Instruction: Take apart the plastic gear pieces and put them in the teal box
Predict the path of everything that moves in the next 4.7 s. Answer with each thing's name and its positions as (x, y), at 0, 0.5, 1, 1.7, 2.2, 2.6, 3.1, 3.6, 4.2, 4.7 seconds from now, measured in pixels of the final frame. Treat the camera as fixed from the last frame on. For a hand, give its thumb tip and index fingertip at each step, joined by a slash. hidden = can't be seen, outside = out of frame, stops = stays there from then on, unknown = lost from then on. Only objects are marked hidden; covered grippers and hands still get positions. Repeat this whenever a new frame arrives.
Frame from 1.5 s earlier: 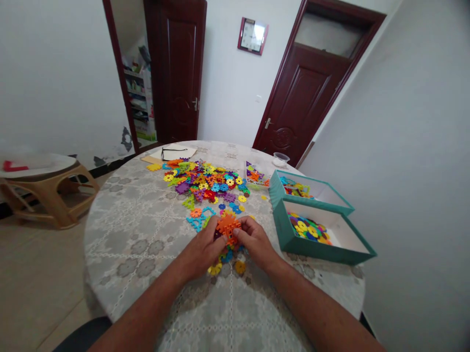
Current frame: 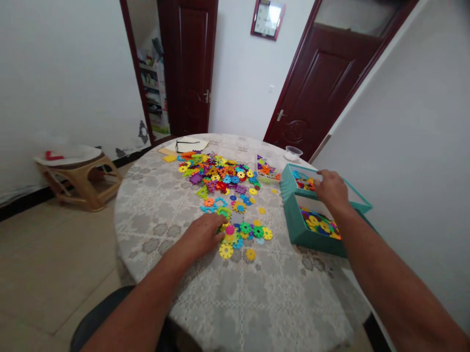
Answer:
lime green square gear pieces: (224, 213) (224, 215) (230, 227) (244, 220) (243, 223) (257, 210) (259, 211) (251, 220) (251, 217) (254, 221)
left hand: (222, 234)/(227, 229) (229, 246)/(229, 233) (236, 232)/(229, 224) (216, 223)/(217, 221) (229, 228)/(233, 227) (231, 226)/(238, 211) (230, 229)/(236, 216) (239, 237)/(235, 227) (233, 232)/(236, 219) (235, 222)/(238, 224)
right hand: (314, 181)/(316, 174) (239, 242)/(231, 223) (240, 234)/(234, 222) (249, 217)/(248, 222) (246, 220)/(247, 225) (255, 213)/(258, 203) (257, 214)/(259, 211) (252, 225)/(252, 221) (250, 222)/(251, 223) (252, 229)/(246, 217)

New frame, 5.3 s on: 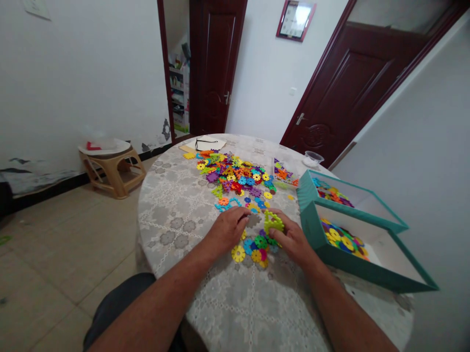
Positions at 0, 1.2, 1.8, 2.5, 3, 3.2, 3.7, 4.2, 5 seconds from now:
lime green square gear pieces: (273, 223) (343, 188) hidden hidden hidden hidden hidden hidden hidden
yellow square gear piece: (254, 208) (254, 208) (252, 209) (268, 214) (273, 213) (273, 210) (285, 209) (336, 188) hidden
light blue square frame piece: (234, 203) (234, 203) (234, 203) (234, 203) (234, 203) (234, 203) (234, 203) (234, 203) (240, 212)
light blue triangular frame piece: (222, 208) (222, 208) (222, 208) (222, 208) (222, 208) (222, 208) (222, 208) (221, 205) (205, 205)
left hand: (248, 219)/(252, 218) (217, 208)/(218, 201) (223, 217)/(222, 208) (221, 219)/(224, 210) (220, 220)/(222, 215) (221, 220)/(221, 214) (219, 212)/(226, 202) (219, 207)/(223, 199) (207, 207)/(212, 200)
right hand: (270, 231)/(265, 217) (341, 192)/(346, 188) (256, 215)/(254, 204) (277, 212)/(265, 212) (283, 210)/(271, 211) (283, 210)/(273, 209) (287, 210)/(283, 206) (325, 185)/(325, 175) (249, 217)/(245, 216)

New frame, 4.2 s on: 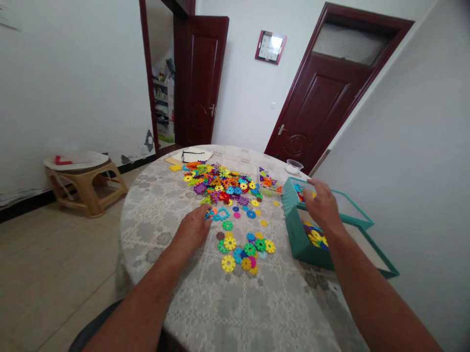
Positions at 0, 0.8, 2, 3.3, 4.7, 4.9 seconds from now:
light blue square frame piece: (222, 214) (230, 221) (314, 191) hidden hidden hidden
light blue triangular frame piece: (211, 216) (197, 217) (224, 222) hidden hidden hidden
bunch of yellow and green gears: (242, 252) (242, 252) (242, 252) (247, 254) (237, 216) (234, 216)
left hand: (209, 219)/(212, 210) (196, 219)/(201, 211) (219, 224)/(222, 221) (237, 286)/(239, 237) (237, 218)/(237, 210) (237, 247)/(232, 215)
right hand: (304, 190)/(303, 182) (238, 226)/(235, 225) (313, 195)/(315, 183) (264, 202)/(262, 192) (253, 213)/(248, 205) (254, 215)/(247, 206)

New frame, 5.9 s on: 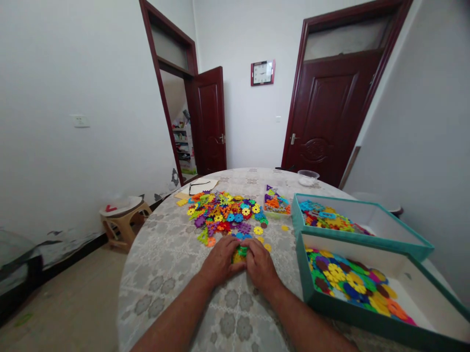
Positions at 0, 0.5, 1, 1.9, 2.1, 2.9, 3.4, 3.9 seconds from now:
bunch of yellow and green gears: (241, 253) (244, 254) (244, 254) (247, 252) (249, 253) (248, 254) (248, 252) (252, 252)
left hand: (246, 263)/(244, 245) (243, 261)/(241, 250) (237, 260)/(241, 252) (238, 261)/(243, 253) (239, 258)/(243, 248) (243, 255)/(249, 249) (243, 253)/(247, 249) (245, 257)/(245, 251)
right hand: (251, 252)/(241, 248) (259, 254)/(255, 245) (252, 259)/(250, 254) (257, 251)/(257, 255) (259, 249)/(261, 256) (249, 257)/(247, 259) (250, 256)/(247, 254) (254, 254)/(253, 253)

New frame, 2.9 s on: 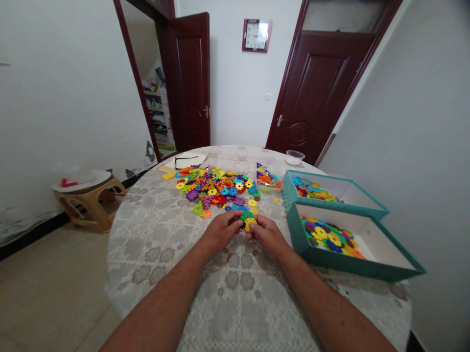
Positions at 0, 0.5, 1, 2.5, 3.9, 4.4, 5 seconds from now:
bunch of yellow and green gears: (248, 221) (249, 220) (255, 219) (241, 229) (287, 200) (324, 211) (314, 234)
left hand: (243, 223)/(247, 218) (243, 221)/(244, 218) (246, 225)/(244, 220) (238, 231)/(243, 224) (237, 237)/(239, 223) (232, 230)/(233, 219) (230, 230)/(228, 225)
right hand: (249, 224)/(246, 226) (249, 224)/(245, 222) (255, 221)/(253, 220) (243, 235)/(239, 225) (290, 206)/(290, 206) (329, 208)/(325, 208) (319, 207)/(314, 194)

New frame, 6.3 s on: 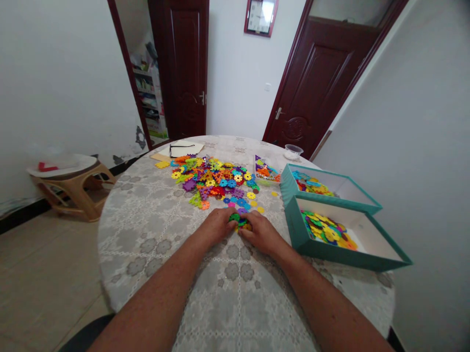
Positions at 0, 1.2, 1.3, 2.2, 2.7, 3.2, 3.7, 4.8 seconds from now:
bunch of green and mixed-color gears: (239, 221) (310, 214) (309, 214) (313, 224) stops
green round gear: hidden (229, 210) (229, 210) (232, 214) (231, 216) (236, 219) (252, 219) (326, 200)
small yellow gear: hidden (272, 225) (272, 225) (269, 223) (269, 225) (247, 223) (253, 225) (320, 198)
left hand: (234, 224)/(238, 222) (232, 214)/(234, 204) (232, 214)/(234, 204) (236, 215)/(236, 208) (239, 211)/(236, 213) (242, 211)/(241, 216) (252, 220)/(255, 222) (224, 225)/(223, 214)
right hand: (241, 231)/(237, 219) (319, 210)/(311, 204) (320, 210)/(314, 204) (273, 226)/(270, 225) (272, 229)/(270, 227) (247, 221)/(248, 218) (257, 208)/(247, 212) (322, 201)/(321, 196)

